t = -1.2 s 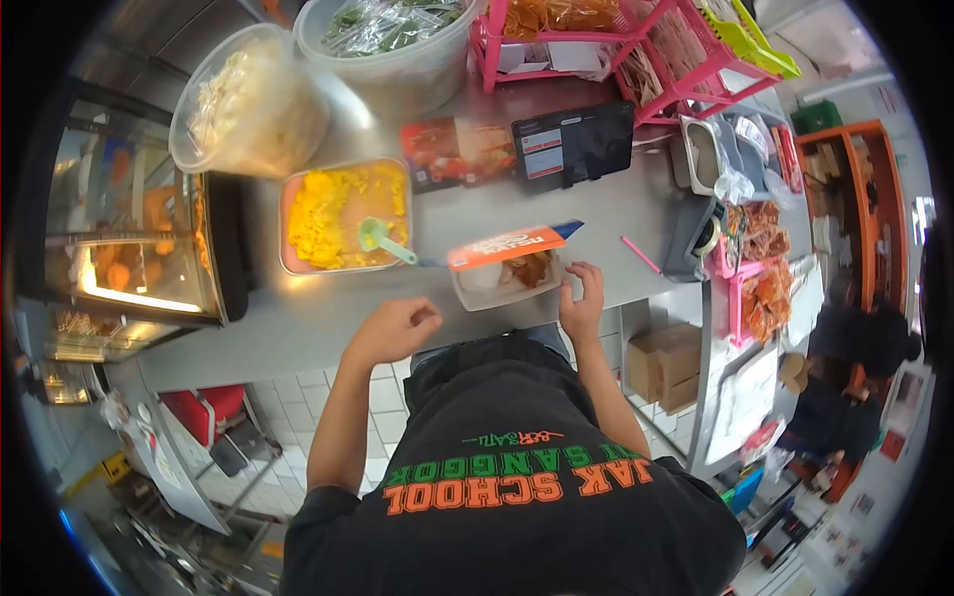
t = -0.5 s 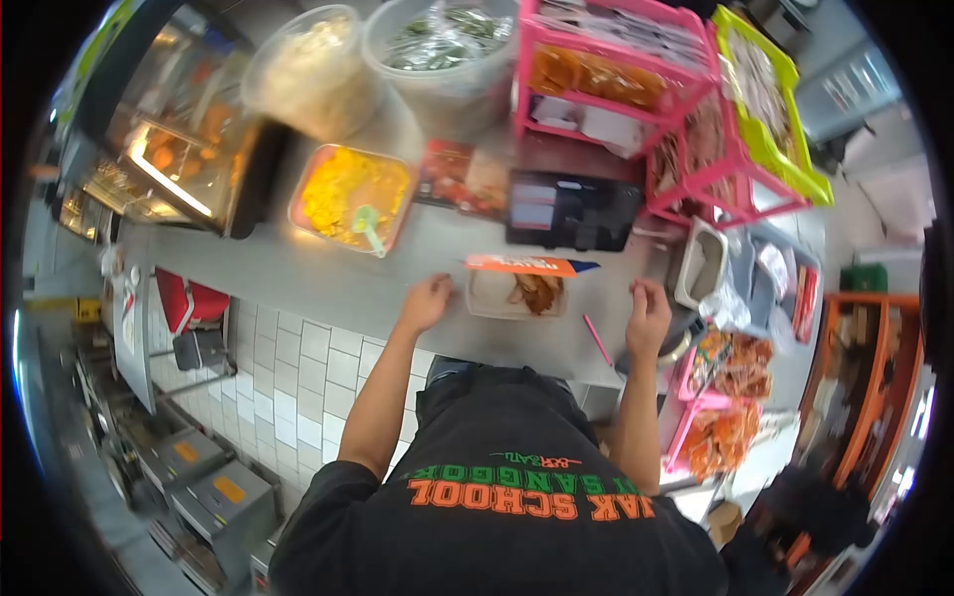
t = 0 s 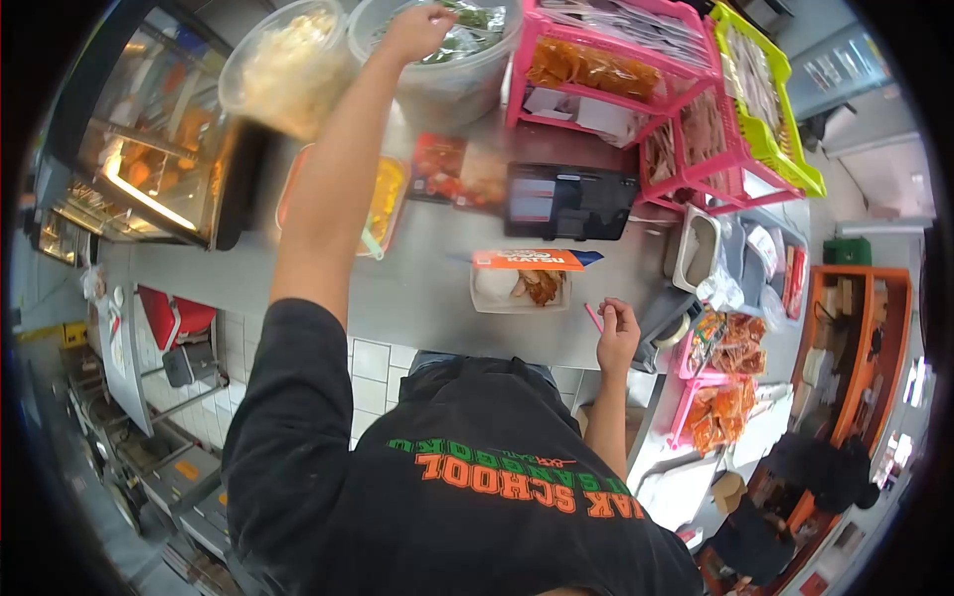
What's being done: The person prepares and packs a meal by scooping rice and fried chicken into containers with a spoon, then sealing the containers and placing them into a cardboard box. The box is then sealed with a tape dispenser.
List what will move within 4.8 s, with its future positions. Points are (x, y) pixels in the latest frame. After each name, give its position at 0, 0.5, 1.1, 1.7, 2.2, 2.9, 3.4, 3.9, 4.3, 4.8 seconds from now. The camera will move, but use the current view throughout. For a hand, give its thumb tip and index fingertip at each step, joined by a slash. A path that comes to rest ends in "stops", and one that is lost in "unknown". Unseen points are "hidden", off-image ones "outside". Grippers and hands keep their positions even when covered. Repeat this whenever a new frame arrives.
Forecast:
orange-lidded takeout meal box: (522, 280) (522, 280) (527, 276) (516, 275) (512, 274) (519, 280) (524, 272) (518, 274) (501, 279) (495, 277)
pink pen: (595, 317) (595, 317) (595, 317) (595, 317) (595, 317) (597, 323) (592, 310) (600, 280) (586, 223) (585, 315)
small packet of green vegetables: hidden (419, 24) (474, 160) (516, 279) (510, 274) (511, 270) hidden hidden hidden hidden
small sauce packet: hidden hidden hidden hidden (636, 284) (560, 284) hidden hidden hidden hidden
left hand: (449, 21)/(447, 14) (415, 16)/(406, 21) (527, 287)/(539, 263) (518, 284)/(520, 261) (513, 295)/(502, 265) (491, 282)/(474, 253) (538, 296)/(535, 279) (531, 325)/(528, 296) (511, 341)/(511, 310) (427, 313)/(410, 295)
right hand: (607, 309)/(604, 306) (597, 337)/(595, 333) (631, 269)/(631, 259) (723, 177)/(733, 169) (656, 274)/(653, 267) (604, 336)/(616, 332) (597, 323)/(603, 323) (595, 300)/(601, 296) (593, 243)/(596, 239) (588, 325)/(589, 324)

